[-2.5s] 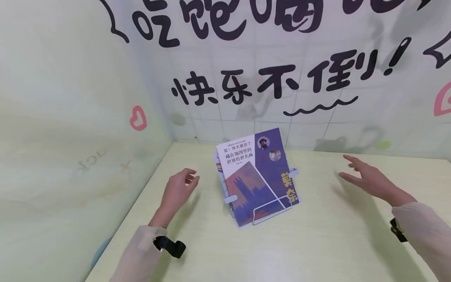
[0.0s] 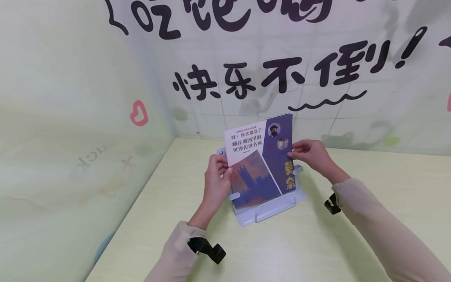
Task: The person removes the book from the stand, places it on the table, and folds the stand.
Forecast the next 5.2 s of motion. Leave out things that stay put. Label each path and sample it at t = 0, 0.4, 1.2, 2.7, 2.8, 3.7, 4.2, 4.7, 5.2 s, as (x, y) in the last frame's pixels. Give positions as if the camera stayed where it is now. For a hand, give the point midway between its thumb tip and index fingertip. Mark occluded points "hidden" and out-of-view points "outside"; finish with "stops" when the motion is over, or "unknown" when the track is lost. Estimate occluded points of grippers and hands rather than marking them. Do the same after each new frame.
purple and white art book: (261, 162) (262, 147) (318, 137) (397, 229) (401, 234) (398, 223) stops
left hand: (223, 164) (221, 153) (262, 142) (332, 211) (333, 214) (328, 214) (295, 202) (247, 190) (213, 174)
right hand: (284, 151) (288, 139) (352, 132) (421, 221) (421, 224) (410, 208) (336, 175) (294, 156) (282, 153)

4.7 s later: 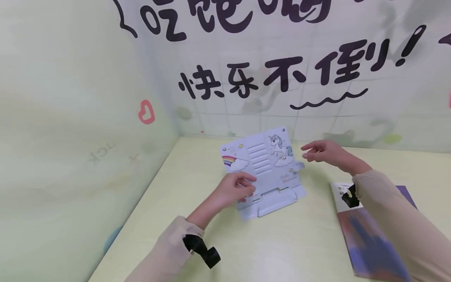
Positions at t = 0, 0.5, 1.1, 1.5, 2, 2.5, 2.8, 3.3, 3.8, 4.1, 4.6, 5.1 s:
light blue unicorn book stand: (263, 172) (263, 172) (261, 170) (264, 170) (267, 169) (267, 169) (270, 169) (271, 171) (271, 171) (270, 173) (272, 181) (276, 182)
left hand: (248, 185) (217, 170) (221, 169) (227, 174) (239, 179) (240, 178) (240, 179) (241, 179) (242, 180) (247, 186) (260, 197) (252, 193)
right hand: (296, 154) (284, 150) (284, 150) (282, 147) (277, 144) (289, 160) (290, 184) (283, 192) (284, 191) (286, 190) (291, 187) (295, 182)

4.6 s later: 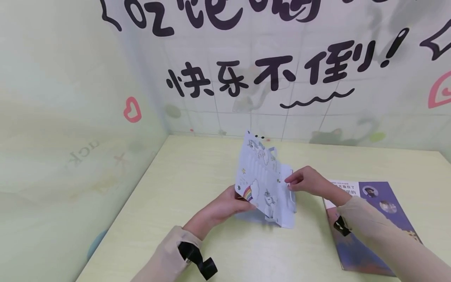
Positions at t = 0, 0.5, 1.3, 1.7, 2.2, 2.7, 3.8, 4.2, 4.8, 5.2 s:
light blue unicorn book stand: (264, 183) (267, 185) (267, 180) (275, 184) (287, 192) (294, 188) (287, 184) stops
left hand: (251, 197) (243, 193) (241, 164) (258, 162) (283, 159) (297, 157) (249, 188) (258, 191) (262, 197) (262, 197)
right hand: (281, 186) (285, 180) (257, 203) (269, 205) (285, 205) (296, 201) (294, 202) (292, 202) stops

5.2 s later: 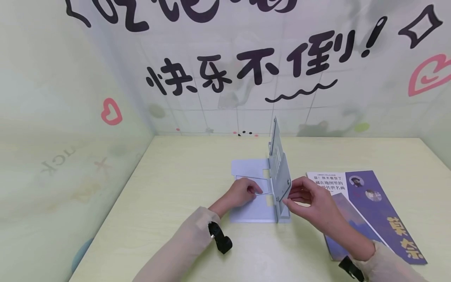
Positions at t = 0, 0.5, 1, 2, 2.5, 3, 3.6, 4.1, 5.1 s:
light blue unicorn book stand: (273, 179) (275, 179) (271, 181) (247, 177) (246, 182) (247, 186) (247, 189) stops
left hand: (251, 194) (260, 179) (270, 150) (212, 173) (206, 186) (206, 190) stops
right hand: (278, 195) (278, 196) (274, 196) (230, 208) (225, 215) (225, 217) (256, 198) (281, 199) (271, 201)

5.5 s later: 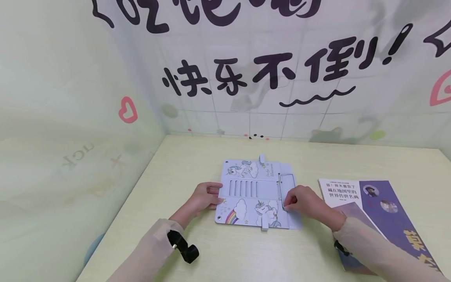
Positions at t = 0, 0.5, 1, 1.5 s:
left hand: (217, 192) (215, 186) (237, 162) unknown
right hand: (279, 208) (279, 210) (266, 235) unknown

